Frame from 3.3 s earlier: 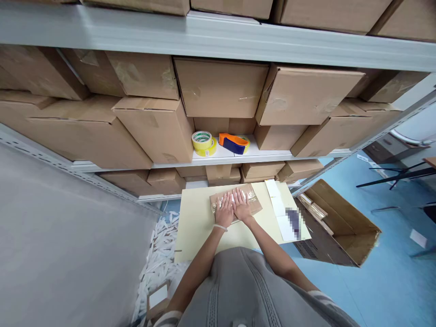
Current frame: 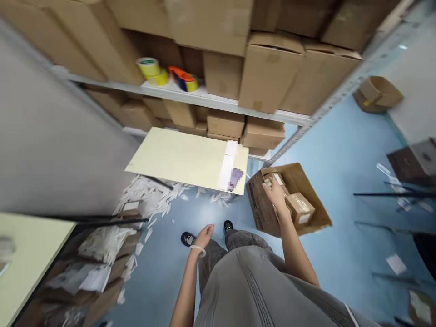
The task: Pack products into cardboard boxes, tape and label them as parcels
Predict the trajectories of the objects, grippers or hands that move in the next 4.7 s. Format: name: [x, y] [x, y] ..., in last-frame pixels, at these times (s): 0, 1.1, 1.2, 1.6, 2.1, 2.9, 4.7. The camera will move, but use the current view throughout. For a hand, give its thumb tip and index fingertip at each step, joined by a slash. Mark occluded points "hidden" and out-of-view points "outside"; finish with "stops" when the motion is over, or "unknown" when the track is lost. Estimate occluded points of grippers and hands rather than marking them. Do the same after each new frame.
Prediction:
green product box: hidden outside outside outside outside outside [115, 193]
left hand: [215, 223]/[214, 226] outside outside outside outside outside [116, 196]/[115, 193]
right hand: [264, 184]/[268, 178] [57, 255]/[65, 239] [57, 249]/[65, 235] outside outside outside [112, 213]/[123, 192]

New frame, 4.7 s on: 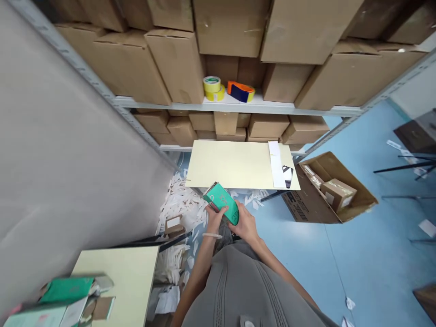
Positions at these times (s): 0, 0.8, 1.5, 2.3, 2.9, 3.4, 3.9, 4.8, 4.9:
green product box: [223, 203] [235, 161] [242, 159] [238, 160] [240, 159] [240, 161] [241, 162] [240, 159] [239, 159]
white bottle with silver lid: hidden hidden hidden [238, 159] [239, 161] [240, 162] [242, 162] [246, 149] [249, 145]
left hand: [226, 205]/[215, 204] [237, 165]/[232, 152] [240, 167]/[240, 156] [230, 166]/[231, 161] [243, 163]/[242, 153] [243, 164]/[239, 156] [244, 165]/[242, 156] [242, 161]/[239, 154] [241, 161]/[238, 153]
right hand: [231, 221]/[233, 200] [236, 170]/[240, 161] [242, 170]/[243, 154] [239, 166]/[239, 153] [241, 157]/[240, 155] [242, 156]/[239, 157] [244, 155]/[240, 157] [247, 140]/[244, 146] [251, 136]/[247, 143]

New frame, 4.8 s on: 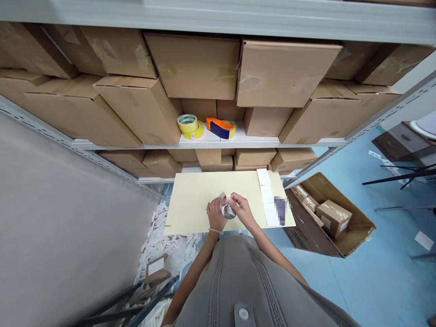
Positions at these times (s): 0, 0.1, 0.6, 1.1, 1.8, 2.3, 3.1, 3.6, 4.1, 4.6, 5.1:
green product box: [224, 208] [223, 207] [218, 205] [214, 203] stops
white bottle with silver lid: [228, 210] [230, 210] [237, 210] [242, 202] [243, 201] [244, 206] [235, 215] [236, 208] [223, 224] [210, 217] [229, 216]
left hand: [228, 209]/[224, 200] [226, 208]/[223, 199] [219, 213]/[214, 199] [226, 214]/[227, 195] [245, 222]/[240, 210] [234, 214]/[252, 228] [225, 215]/[253, 230] [215, 220]/[223, 212] [234, 240]/[227, 208] [202, 213]/[187, 204] [221, 223]/[210, 206]
right hand: [229, 199]/[226, 204] [232, 198]/[228, 205] [253, 190]/[248, 198] [268, 182]/[266, 187] [262, 181]/[261, 177] [257, 189]/[239, 188] [247, 191]/[236, 196] [230, 208]/[223, 219] [218, 218]/[214, 222] [233, 209]/[225, 209] [245, 203]/[243, 204]

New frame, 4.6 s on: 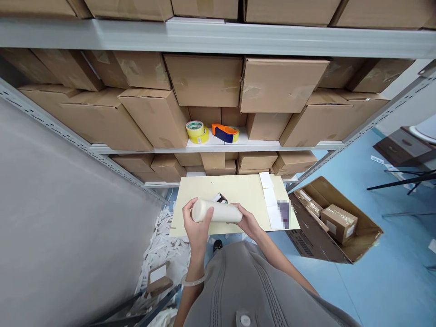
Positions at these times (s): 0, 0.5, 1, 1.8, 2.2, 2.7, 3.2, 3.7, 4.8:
green product box: [220, 199] [220, 199] [217, 207] [224, 207] [222, 208] [221, 209] [218, 208] [218, 204] [222, 205]
white bottle with silver lid: [217, 213] [234, 214] [232, 196] [231, 192] [223, 198] [218, 205] [216, 205] [217, 202] hidden
left hand: [210, 207]/[196, 200] [227, 219]/[216, 204] [216, 211]/[218, 208] [221, 208]/[222, 212] [225, 210]/[219, 204] [224, 212]/[217, 204] [223, 213]/[216, 204] [218, 213]/[210, 202] [218, 196]/[217, 198]
right hand: [238, 205]/[230, 206] [249, 202]/[247, 203] [238, 189]/[242, 183] [235, 187]/[239, 181] [225, 194]/[227, 187] [216, 207]/[214, 201] [216, 208]/[209, 199] [221, 203]/[219, 195] [229, 200]/[227, 198]

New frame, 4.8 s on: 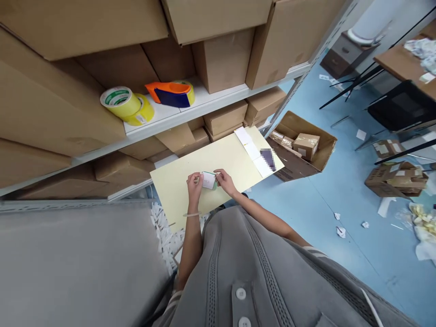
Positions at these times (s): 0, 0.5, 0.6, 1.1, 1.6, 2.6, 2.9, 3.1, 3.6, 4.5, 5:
left hand: [202, 175]/[202, 178] [201, 174]/[203, 173] [202, 174]/[203, 173] [205, 173]/[204, 171] [202, 172]/[203, 172] [244, 307]/[230, 326] outside outside outside outside unknown
right hand: [216, 175]/[213, 173] [212, 178]/[211, 175] [211, 176]/[210, 175] [212, 173]/[212, 172] [210, 172]/[211, 173] [240, 191]/[229, 188] [237, 320]/[212, 319] outside outside outside outside

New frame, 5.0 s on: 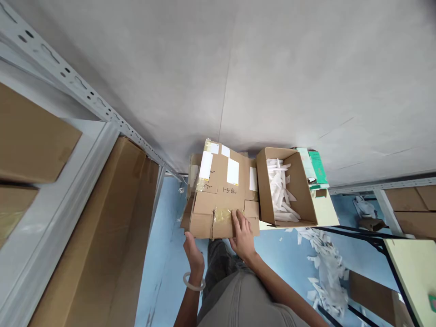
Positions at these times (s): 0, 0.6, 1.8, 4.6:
folding cardboard carton with white labels: [223, 193] [345, 198] outside outside
left hand: [187, 232]/[197, 223] [268, 277]/[265, 261] unknown
right hand: [234, 235]/[234, 211] [381, 285]/[357, 265] outside outside

